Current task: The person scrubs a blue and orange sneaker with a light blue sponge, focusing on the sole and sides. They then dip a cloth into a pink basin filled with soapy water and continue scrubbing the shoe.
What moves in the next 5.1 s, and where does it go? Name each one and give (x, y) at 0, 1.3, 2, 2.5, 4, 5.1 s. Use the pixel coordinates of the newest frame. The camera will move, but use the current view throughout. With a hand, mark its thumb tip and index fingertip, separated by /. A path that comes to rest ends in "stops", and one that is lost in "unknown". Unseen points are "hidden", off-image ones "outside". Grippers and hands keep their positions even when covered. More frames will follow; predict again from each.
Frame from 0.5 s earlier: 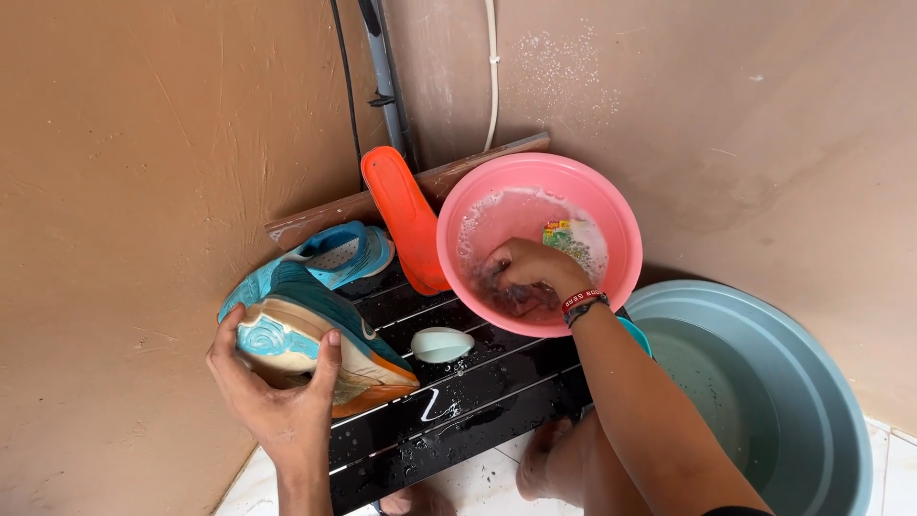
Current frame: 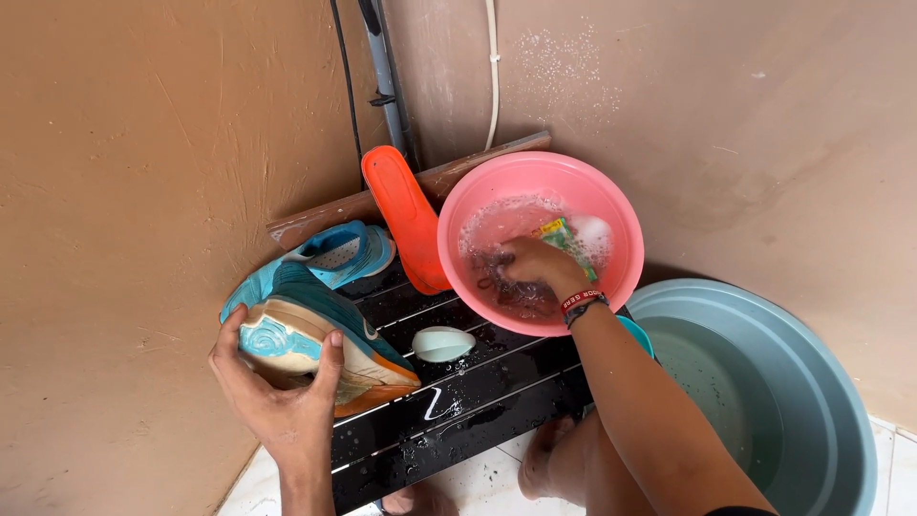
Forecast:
right hand: (502, 274)/(503, 247) (530, 249)/(509, 237) (516, 268)/(504, 255) (515, 233)/(530, 230) (509, 275)/(490, 269) (525, 245)/(506, 248)

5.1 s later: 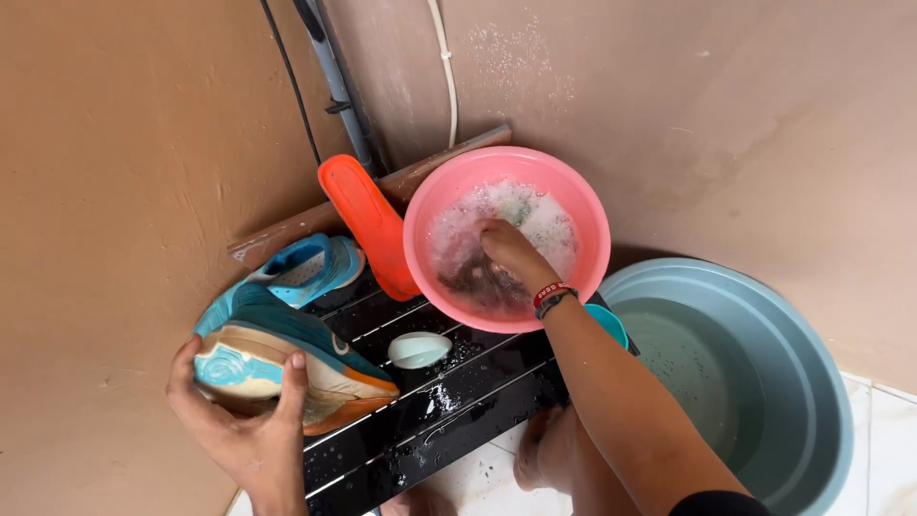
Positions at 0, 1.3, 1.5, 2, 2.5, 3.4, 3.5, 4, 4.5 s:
blue and orange sneaker: (289, 364) (295, 364) (299, 371) (307, 369) (301, 366) (277, 388) (275, 394) (272, 406) (300, 402)
light blue scrub brush: (418, 350) (418, 350) (418, 350) (418, 350) (418, 350) (404, 333) (390, 329) (349, 400) (365, 340)
left hand: (298, 356)/(193, 344) (324, 348)/(200, 328) (341, 346)/(206, 309) (342, 338)/(228, 309) (334, 351)/(235, 300) (286, 342)/(216, 316) (247, 346)/(217, 340) (197, 398)/(245, 319) (227, 374)/(270, 329)
right hand: (493, 242)/(474, 248) (441, 218)/(427, 221) (392, 224)/(369, 233) (228, 239)/(212, 256) (241, 263)/(225, 253) (400, 340)/(415, 326) (389, 350)/(409, 331) (340, 426)/(357, 379) (352, 365)/(369, 319)

